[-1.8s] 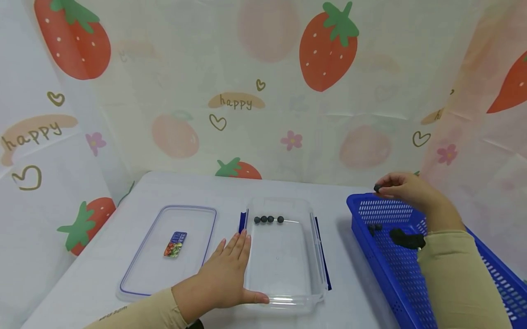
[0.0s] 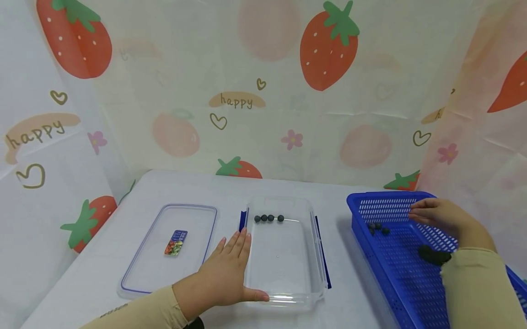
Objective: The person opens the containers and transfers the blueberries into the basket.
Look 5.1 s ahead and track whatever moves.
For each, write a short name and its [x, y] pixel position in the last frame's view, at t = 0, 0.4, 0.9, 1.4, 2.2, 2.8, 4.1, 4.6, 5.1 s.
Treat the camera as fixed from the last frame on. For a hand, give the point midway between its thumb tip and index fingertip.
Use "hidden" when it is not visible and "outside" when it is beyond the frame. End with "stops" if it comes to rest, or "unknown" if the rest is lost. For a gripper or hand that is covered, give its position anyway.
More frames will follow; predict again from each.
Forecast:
dark blueberry: [257, 218] [257, 218] [257, 218] [257, 218] [257, 218] [255, 222] [253, 220] [267, 199] [317, 176]
right hand: [397, 207] [374, 191] [323, 184] [280, 194] [256, 209] [256, 219] [252, 215] [265, 198] [309, 179]

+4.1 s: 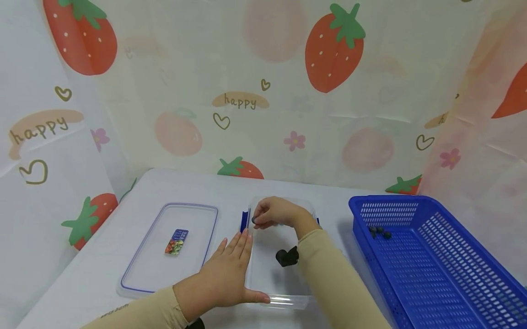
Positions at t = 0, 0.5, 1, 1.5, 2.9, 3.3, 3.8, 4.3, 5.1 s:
dark blueberry: [254, 220] [270, 200] [320, 178] [367, 181] [406, 238] [390, 257] stops
right hand: [253, 216] [267, 199] [312, 180] [357, 181] [393, 234] [401, 240] [406, 228] [379, 204] [296, 193]

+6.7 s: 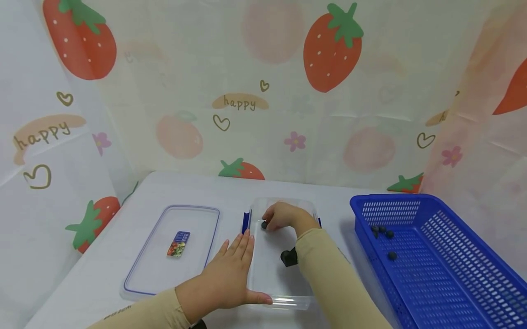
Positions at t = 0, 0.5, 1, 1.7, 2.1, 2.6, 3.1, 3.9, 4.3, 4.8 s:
dark blueberry: [264, 225] [257, 224] [255, 222] [279, 193] [319, 180] [382, 191] [426, 220] [440, 250] [431, 269] [431, 269]
right hand: [262, 222] [255, 223] [253, 218] [276, 193] [312, 180] [370, 191] [412, 216] [429, 241] [433, 238] [405, 201]

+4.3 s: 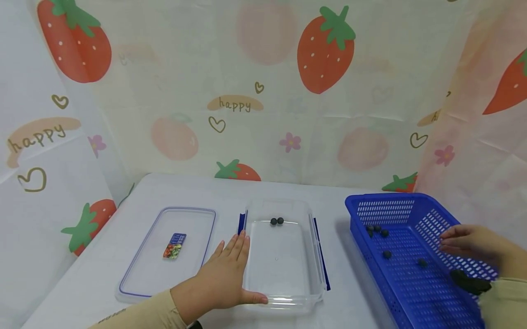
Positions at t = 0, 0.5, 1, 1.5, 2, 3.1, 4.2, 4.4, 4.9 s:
dark blueberry: [273, 221] [273, 221] [273, 221] [273, 221] [273, 221] [257, 228] [250, 225] [251, 219] [282, 191]
right hand: [426, 236] [398, 201] [333, 186] [285, 195] [267, 207] [256, 223] [249, 221] [249, 215] [277, 191]

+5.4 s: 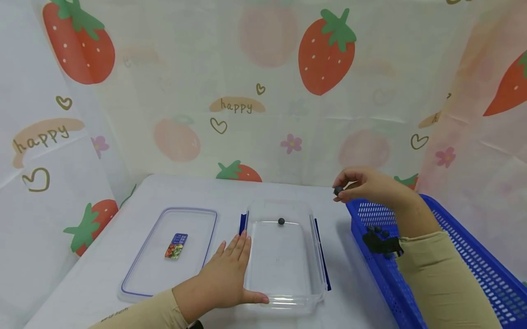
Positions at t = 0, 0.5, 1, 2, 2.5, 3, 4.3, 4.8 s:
dark blueberry: [338, 191] [396, 217] [424, 252] hidden hidden hidden hidden hidden
dark blueberry: [281, 221] [281, 221] [281, 221] [281, 221] [281, 221] [281, 221] hidden [261, 224]
right hand: [328, 192] [383, 216] [409, 248] [412, 248] [370, 206] [312, 191] [268, 218] [260, 221]

